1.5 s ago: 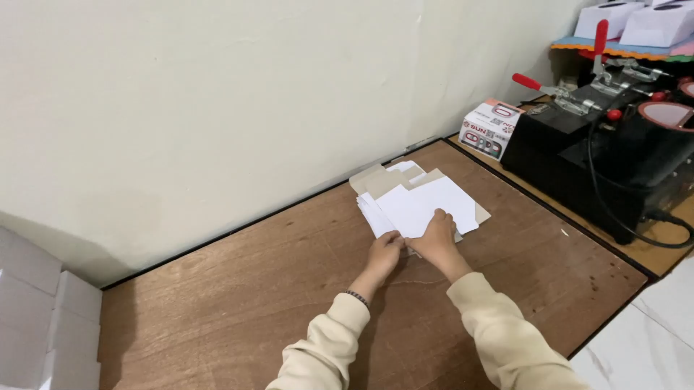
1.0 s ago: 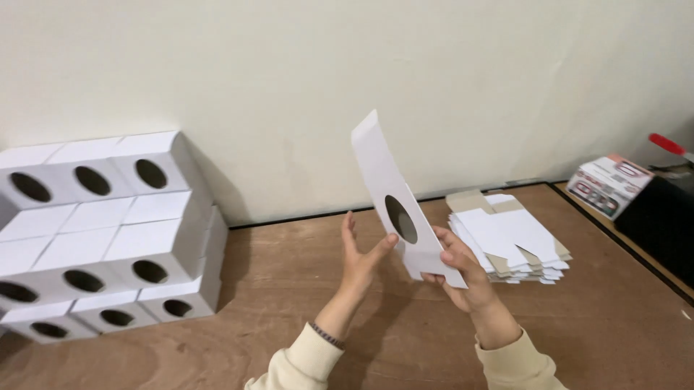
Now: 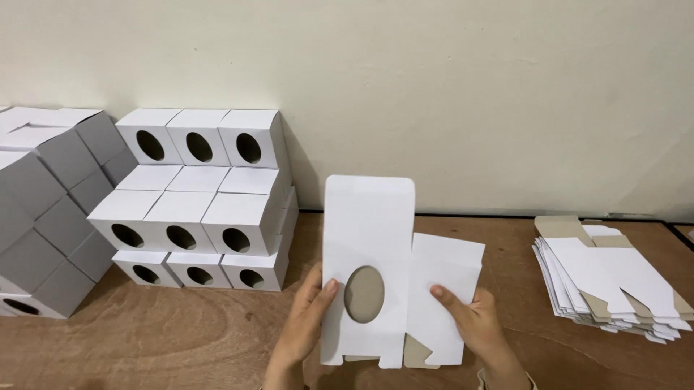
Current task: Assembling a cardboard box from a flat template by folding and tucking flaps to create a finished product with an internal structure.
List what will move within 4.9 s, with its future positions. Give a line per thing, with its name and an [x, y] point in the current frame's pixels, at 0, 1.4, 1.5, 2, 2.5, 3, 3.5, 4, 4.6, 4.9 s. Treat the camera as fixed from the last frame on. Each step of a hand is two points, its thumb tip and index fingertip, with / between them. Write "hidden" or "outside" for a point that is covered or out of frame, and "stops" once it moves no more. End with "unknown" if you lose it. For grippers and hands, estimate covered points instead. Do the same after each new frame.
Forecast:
white cardboard box template with oval window: [396, 282] [380, 289] [381, 292] [407, 293] [379, 275] [393, 277] [391, 307] [412, 300] [428, 278] [418, 281]
left hand: [334, 281]/[346, 258] [314, 317]/[317, 329] [315, 312]/[316, 329] [331, 309]/[334, 326] [302, 281]/[317, 289] [330, 276]/[336, 298] [399, 376]/[407, 316] [368, 311]/[371, 318] [408, 335]/[350, 251] [414, 341]/[369, 259]
right hand: [436, 288]/[431, 289] [470, 309]/[464, 327] [470, 308]/[488, 337] [497, 299]/[508, 338] [473, 301]/[488, 337] [484, 302]/[474, 334] [410, 331]/[432, 279] [498, 285]/[509, 331] [499, 301]/[487, 332] [456, 300]/[496, 274]

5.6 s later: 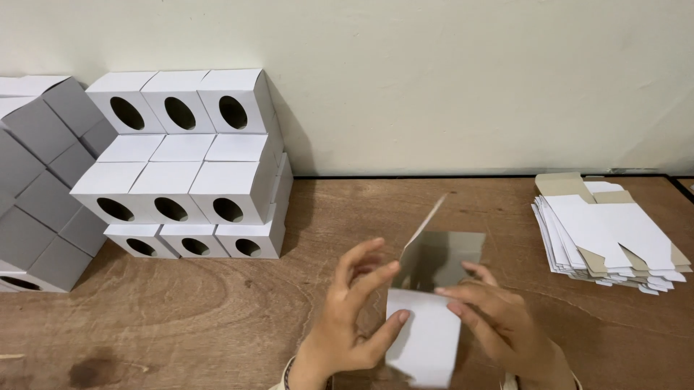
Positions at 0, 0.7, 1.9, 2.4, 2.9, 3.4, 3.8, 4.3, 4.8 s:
white cardboard box template with oval window: [430, 301] [427, 300] [451, 280] [442, 289] [430, 290] [428, 312] [427, 315] [436, 302] [433, 295]
left hand: [407, 314]/[400, 272] [377, 324]/[395, 313] [425, 331]/[416, 322] [417, 340]/[395, 337] [410, 327]/[388, 332] [413, 323]/[398, 334] [417, 338]/[399, 339] [419, 340]/[423, 326] [416, 340]/[407, 333]
right hand: [456, 309]/[442, 291] [464, 322]/[433, 334] [448, 328]/[452, 328] [436, 344]/[451, 340] [426, 333]/[441, 329] [429, 328]/[426, 327] [429, 335]/[438, 337] [438, 343]/[452, 339] [441, 346]/[456, 338]

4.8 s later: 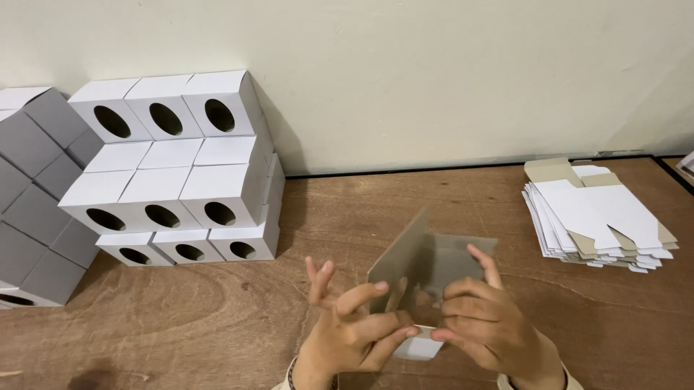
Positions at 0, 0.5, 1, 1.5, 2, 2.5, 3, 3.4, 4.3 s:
white cardboard box template with oval window: [425, 287] [437, 287] [441, 289] [439, 269] [420, 278] [430, 301] [427, 319] [423, 329] [421, 342]
left hand: [409, 332]/[401, 326] [404, 323]/[394, 325] [415, 328]/[403, 329] [397, 316]/[389, 308] [382, 290]/[392, 261] [398, 322]/[430, 280] [398, 316]/[413, 289] [392, 305]/[401, 310] [389, 322]/[396, 328]
right hand: [435, 337]/[449, 328] [441, 332]/[449, 328] [425, 335]/[429, 328] [426, 330]/[432, 321] [434, 309]/[428, 285] [437, 307]/[441, 271] [439, 313]/[427, 292] [442, 315]/[429, 288] [421, 321]/[425, 323]

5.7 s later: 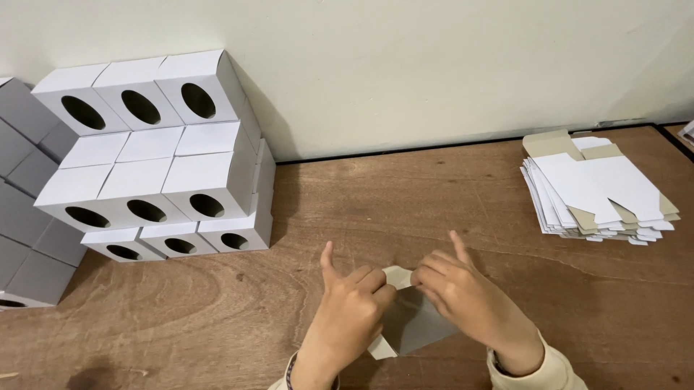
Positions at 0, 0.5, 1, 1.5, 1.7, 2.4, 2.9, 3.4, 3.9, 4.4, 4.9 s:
white cardboard box template with oval window: [407, 313] [405, 308] [385, 274] [403, 211] [382, 215] [379, 211] [384, 211] [384, 221] [359, 242] [396, 301] [398, 309]
left hand: [367, 299]/[378, 308] [365, 302]/[378, 308] [376, 278]/[389, 293] [420, 289]/[408, 285] [405, 280]/[399, 309] [350, 268]/[362, 302] [323, 272]/[360, 295] [345, 267]/[323, 235] [347, 261]/[352, 254] [377, 272]/[388, 267] [396, 285]/[400, 262]
right hand: [419, 290]/[418, 291] [433, 279]/[427, 287] [430, 280]/[432, 294] [433, 266]/[435, 286] [414, 273]/[416, 299] [404, 275]/[401, 292] [419, 271]/[417, 292] [435, 263]/[433, 281] [404, 305]/[403, 271] [413, 267]/[405, 241] [400, 286]/[405, 256]

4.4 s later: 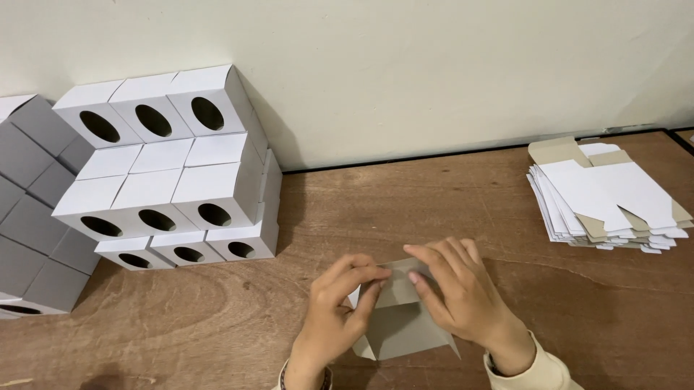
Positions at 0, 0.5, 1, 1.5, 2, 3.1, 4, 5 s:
left hand: [378, 280]/[390, 275] [398, 294]/[401, 271] [399, 312]/[397, 288] [405, 317]/[401, 309] [412, 323]/[408, 328] [397, 317]/[397, 312] [395, 317]/[395, 313] [401, 315]/[403, 310]
right hand: [415, 276]/[407, 250] [403, 295]/[408, 265] [412, 310]/[407, 289] [420, 317]/[425, 304] [425, 326]/[430, 321] [441, 313]/[446, 309] [437, 310]/[442, 307] [433, 315]/[440, 315]

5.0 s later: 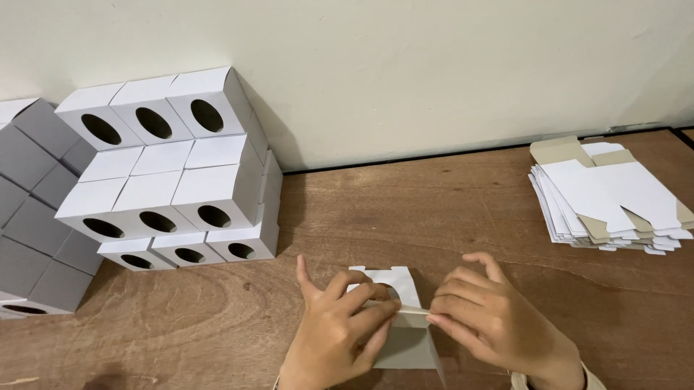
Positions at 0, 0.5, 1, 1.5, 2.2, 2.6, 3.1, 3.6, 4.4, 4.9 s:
white cardboard box template with oval window: [396, 320] [396, 324] [396, 325] [402, 324] [410, 350] [411, 353] [402, 295] [415, 316] [400, 328] [392, 323]
left hand: [395, 317]/[397, 312] [409, 328]/[402, 323] [403, 319]/[396, 319] [406, 312]/[383, 313] [394, 324]/[387, 329] [387, 327]/[388, 313] [313, 303]/[330, 296] [367, 294]/[374, 255] [401, 310]/[393, 300] [396, 301]/[386, 298]
right hand: [428, 318]/[434, 317] [421, 324]/[430, 327] [417, 320]/[418, 317] [436, 309]/[432, 311] [426, 327]/[426, 314] [426, 323]/[419, 308] [453, 335]/[450, 263] [445, 283]/[448, 274] [442, 300]/[445, 286] [431, 287]/[417, 282]

